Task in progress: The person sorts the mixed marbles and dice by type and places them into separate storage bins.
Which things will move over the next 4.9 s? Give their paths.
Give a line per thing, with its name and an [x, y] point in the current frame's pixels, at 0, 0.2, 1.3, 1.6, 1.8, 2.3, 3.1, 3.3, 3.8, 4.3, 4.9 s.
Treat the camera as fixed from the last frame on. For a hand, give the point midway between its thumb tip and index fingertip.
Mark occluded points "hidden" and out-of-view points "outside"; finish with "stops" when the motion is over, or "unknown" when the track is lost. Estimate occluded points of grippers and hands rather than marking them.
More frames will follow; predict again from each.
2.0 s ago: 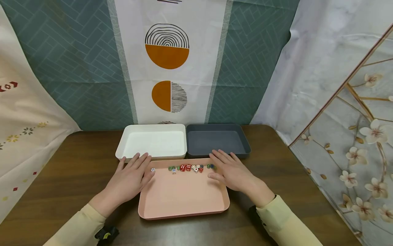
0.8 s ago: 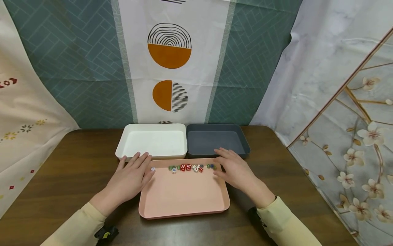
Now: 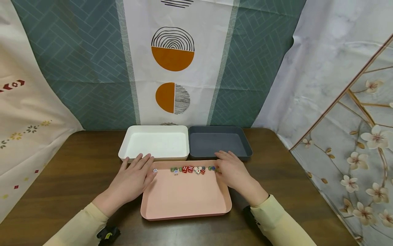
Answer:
right hand: [215, 174] [216, 174] [216, 175] [215, 174] [216, 173] [216, 164] [213, 153] [212, 151] [208, 148] [204, 148] [202, 144]

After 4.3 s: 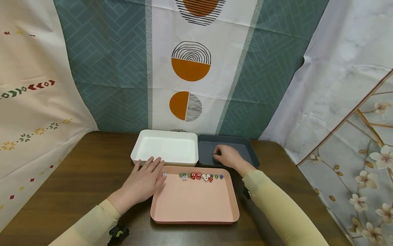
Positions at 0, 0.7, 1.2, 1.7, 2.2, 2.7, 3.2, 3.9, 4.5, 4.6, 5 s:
right hand: [212, 156] [211, 152] [211, 150] [211, 150] [210, 149] [211, 148] [214, 152] [216, 164] [218, 174] [218, 175] [219, 177]

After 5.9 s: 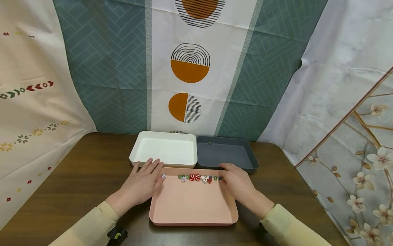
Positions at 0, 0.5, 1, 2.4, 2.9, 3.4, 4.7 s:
right hand: [218, 177] [218, 178] [219, 180] [219, 171] [222, 163] [222, 157] [218, 153]

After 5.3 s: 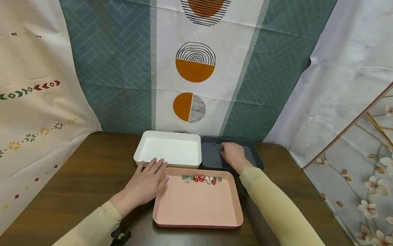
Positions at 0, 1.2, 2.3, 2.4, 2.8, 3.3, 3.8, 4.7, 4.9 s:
right hand: [220, 152] [220, 150] [220, 151] [220, 150] [219, 152] [219, 157] [222, 168] [221, 179] [221, 179]

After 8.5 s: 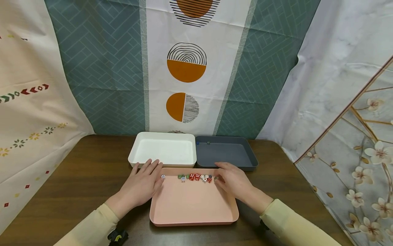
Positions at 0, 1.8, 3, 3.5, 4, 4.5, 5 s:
green glass marble: [216, 178] hidden hidden hidden hidden [212, 152] [212, 152]
right hand: [213, 179] [217, 159] [213, 153] [210, 156] stops

